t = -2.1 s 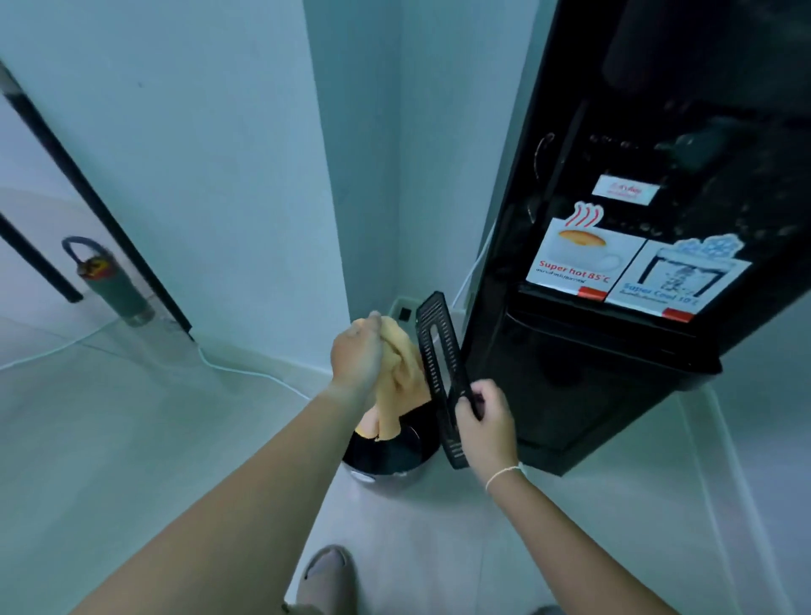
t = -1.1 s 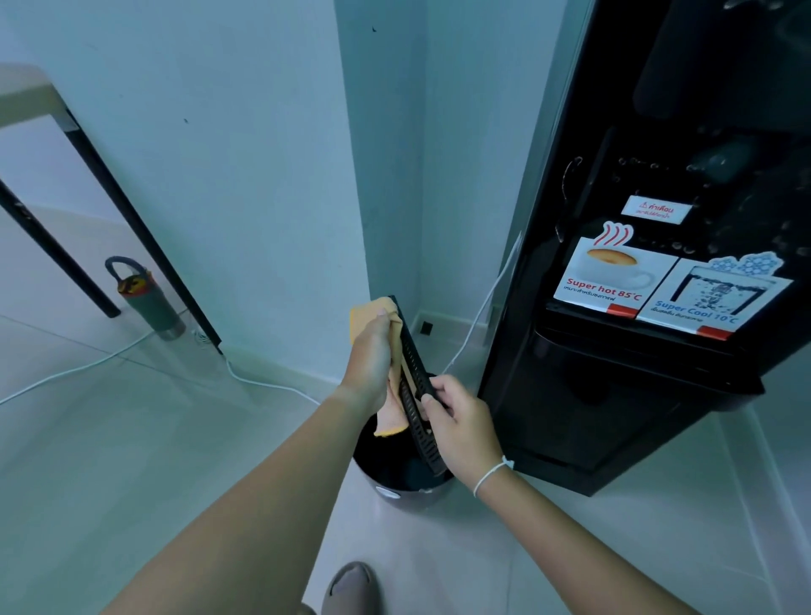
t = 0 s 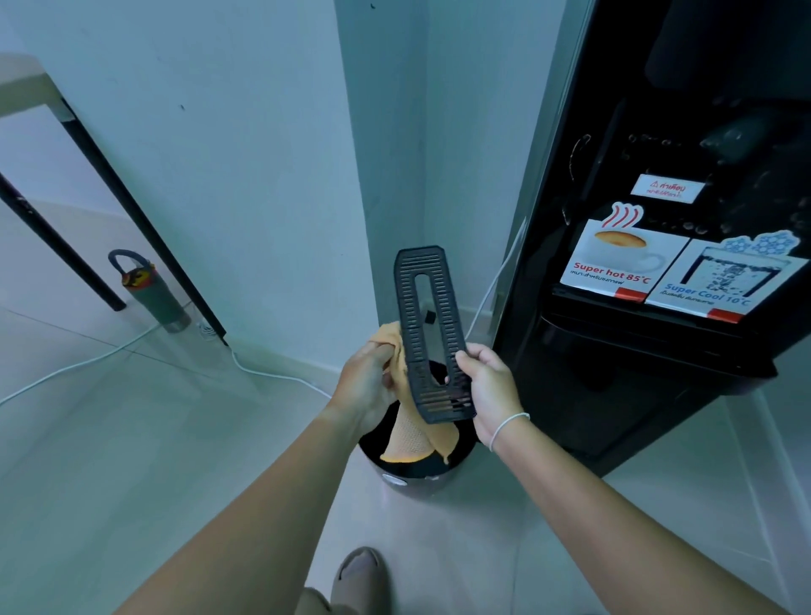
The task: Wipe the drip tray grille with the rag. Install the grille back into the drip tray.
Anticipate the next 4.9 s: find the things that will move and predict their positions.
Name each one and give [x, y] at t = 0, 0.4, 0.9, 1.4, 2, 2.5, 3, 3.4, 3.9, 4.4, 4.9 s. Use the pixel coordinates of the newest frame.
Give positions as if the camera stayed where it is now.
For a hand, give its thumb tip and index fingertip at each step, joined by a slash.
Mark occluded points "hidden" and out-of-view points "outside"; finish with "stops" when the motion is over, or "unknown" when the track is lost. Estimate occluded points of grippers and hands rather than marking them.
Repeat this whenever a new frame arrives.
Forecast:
black slotted drip tray grille: [432, 334] [441, 337] [451, 294] [430, 332] [435, 292] [423, 323] [497, 305] [598, 308] [644, 321] [648, 325] [650, 326]
yellow rag: [408, 412] [398, 372] [429, 421] [328, 414] [391, 412] [371, 386] [406, 379] [470, 359] [509, 365] [519, 374] [534, 379]
left hand: [394, 355]/[409, 338] [402, 342]/[411, 319] [429, 370]/[430, 375] [353, 369]/[354, 369] [375, 371]/[388, 370] [327, 309]/[372, 329] [403, 287]/[409, 299] [482, 292]/[489, 292] [539, 299]/[526, 302] [555, 297]/[532, 311] [557, 305]/[549, 329]
right hand: [455, 355]/[448, 352] [460, 365]/[459, 366] [463, 328]/[464, 328] [474, 296]/[473, 292] [497, 290]/[491, 285] [491, 328]/[483, 319] [602, 311]/[590, 273] [702, 322]/[703, 311] [765, 338]/[759, 329] [753, 343]/[741, 353] [739, 348]/[736, 348]

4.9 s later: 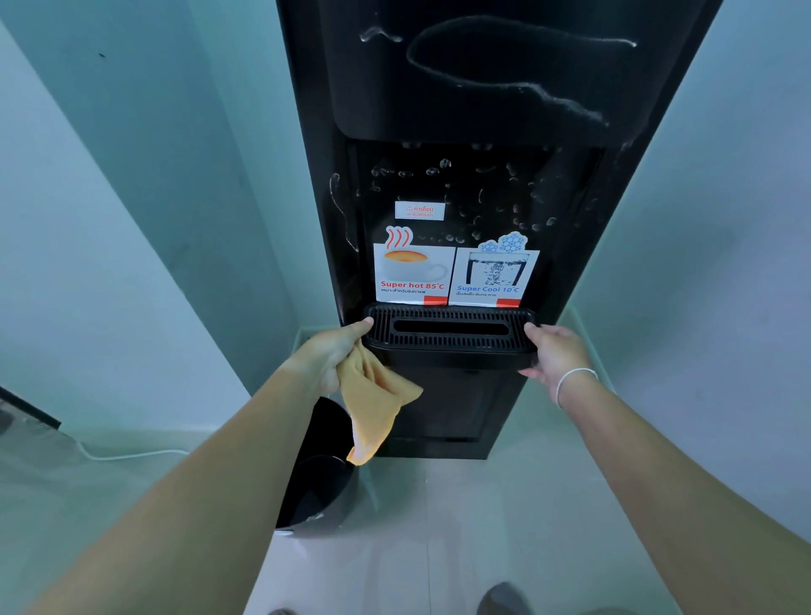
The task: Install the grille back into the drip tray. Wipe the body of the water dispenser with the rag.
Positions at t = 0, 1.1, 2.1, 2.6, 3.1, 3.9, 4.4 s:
black slotted drip tray grille: [449, 327] [461, 296] stops
yellow rag: [371, 397] [295, 400] [305, 324] [354, 347] [448, 320] [444, 260] [430, 213]
left hand: [378, 322]/[378, 345] [284, 324]/[304, 338] [258, 228]/[291, 227] [280, 219]/[314, 237] [326, 282]/[320, 267] [326, 192]/[339, 198] [345, 184]/[335, 158]
right hand: [523, 327]/[525, 326] [403, 408]/[397, 396] [381, 360]/[376, 354] [452, 317]/[453, 321] [560, 279]/[554, 223] [555, 218]/[555, 220] [496, 214]/[541, 155]

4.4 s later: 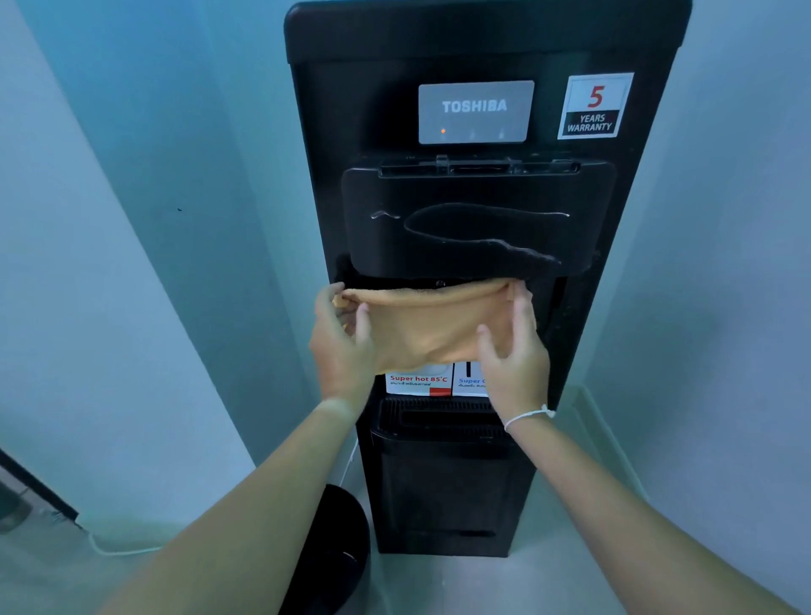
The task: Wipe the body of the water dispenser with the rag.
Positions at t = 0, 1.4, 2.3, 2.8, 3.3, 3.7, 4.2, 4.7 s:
yellow rag: [428, 325] [390, 327] [512, 310] [550, 305] [550, 317] [542, 321] [522, 328] [516, 327]
left hand: [359, 305]/[351, 285] [363, 387]/[360, 341] [484, 350]/[460, 303] [516, 351]/[507, 303] [525, 357]/[523, 308] [518, 358]/[504, 308] [499, 362]/[477, 314] [502, 363]/[473, 316]
right hand: [484, 324]/[517, 277] [394, 335]/[399, 295] [537, 298]/[576, 259] [570, 290]/[617, 243] [573, 311]/[573, 292] [582, 314]/[573, 299] [564, 315]/[583, 288] [550, 310]/[601, 279]

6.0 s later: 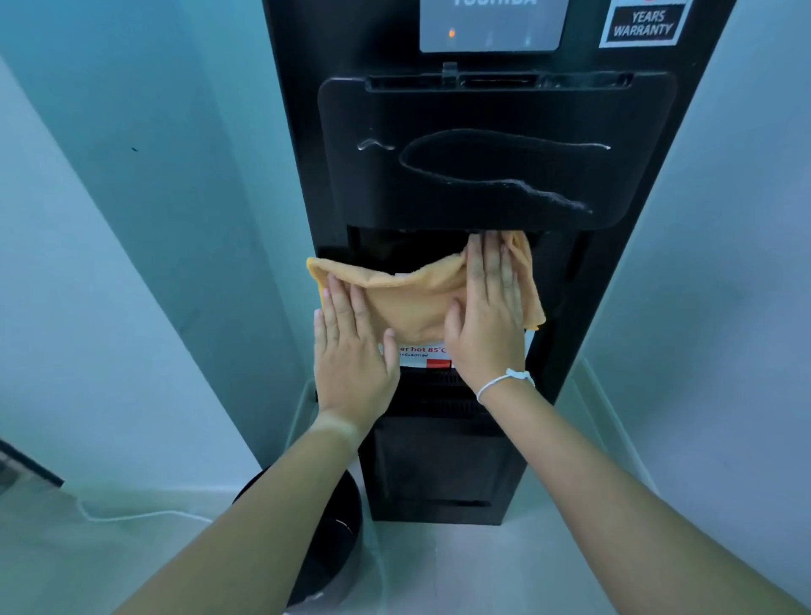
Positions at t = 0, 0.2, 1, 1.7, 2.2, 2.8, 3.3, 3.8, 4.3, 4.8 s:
yellow rag: [422, 299] [411, 320] [412, 292] [455, 193] [426, 169] [438, 115] [544, 97] [603, 118] [583, 134] [536, 122]
left hand: [387, 330]/[346, 285] [381, 349]/[338, 305] [328, 264]/[326, 237] [313, 139]/[320, 116] [376, 164]/[318, 83] [379, 59]/[362, 67] [537, 107]/[476, 56] [631, 126]/[591, 59] [620, 151]/[618, 46] [523, 161]/[470, 63]
right hand: [462, 296]/[484, 231] [463, 329]/[485, 269] [485, 294]/[468, 268] [538, 207]/[567, 147] [433, 199]/[480, 116] [491, 62]/[481, 80] [632, 72]/[653, 21] [686, 114]/[705, 64] [650, 170]/[652, 181] [602, 148]/[651, 124]

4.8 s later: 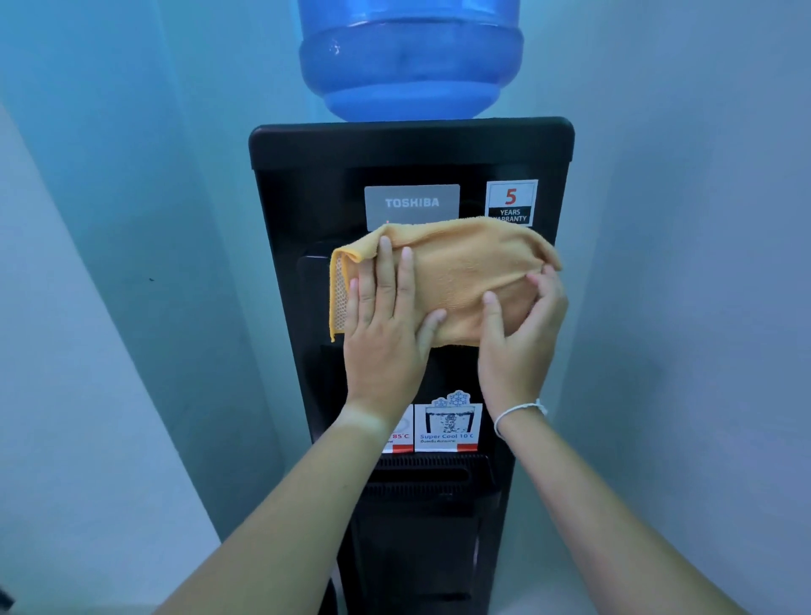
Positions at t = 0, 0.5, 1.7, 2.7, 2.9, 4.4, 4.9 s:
yellow rag: [446, 276] [394, 282] [310, 303] [339, 348] [347, 385] [445, 413] [445, 446]
left hand: [439, 302]/[397, 245] [374, 302]/[310, 256] [292, 344]/[296, 362] [321, 345]/[313, 326] [329, 388]/[309, 345] [418, 431]/[397, 392] [381, 432]/[384, 412]
right hand: [491, 293]/[524, 274] [400, 313]/[439, 264] [331, 334]/[315, 291] [358, 386]/[365, 360] [363, 423]/[371, 405] [490, 443]/[494, 421] [507, 425]/[499, 453]

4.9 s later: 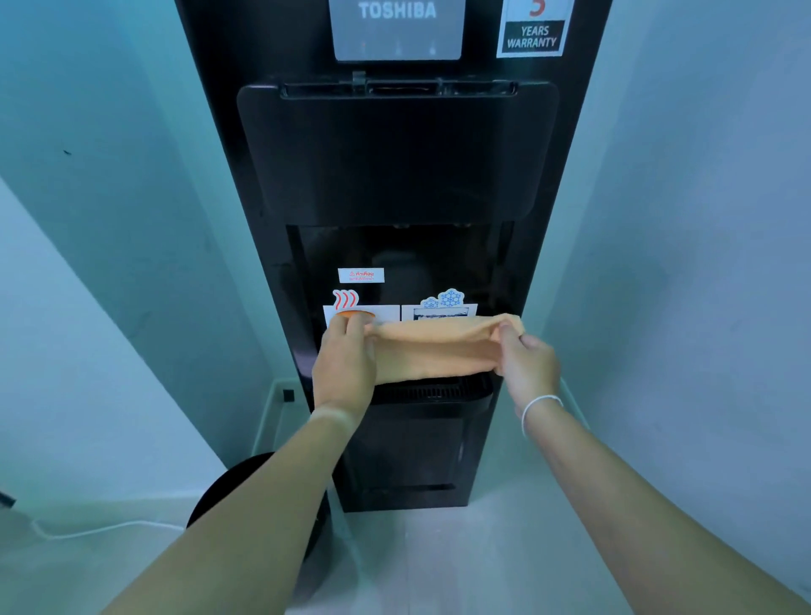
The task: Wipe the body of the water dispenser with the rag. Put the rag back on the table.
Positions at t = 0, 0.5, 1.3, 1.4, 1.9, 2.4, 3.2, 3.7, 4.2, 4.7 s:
yellow rag: [435, 347] [415, 349] [257, 399] [235, 408] [123, 388] outside hidden hidden outside outside
left hand: [365, 334]/[367, 314] [318, 324]/[323, 328] [122, 326]/[127, 343] [95, 333]/[110, 345] outside outside unknown
right hand: [504, 325]/[493, 354] [495, 309]/[496, 337] [363, 299]/[353, 319] [348, 311]/[339, 320] [249, 294]/[249, 324] outside unknown

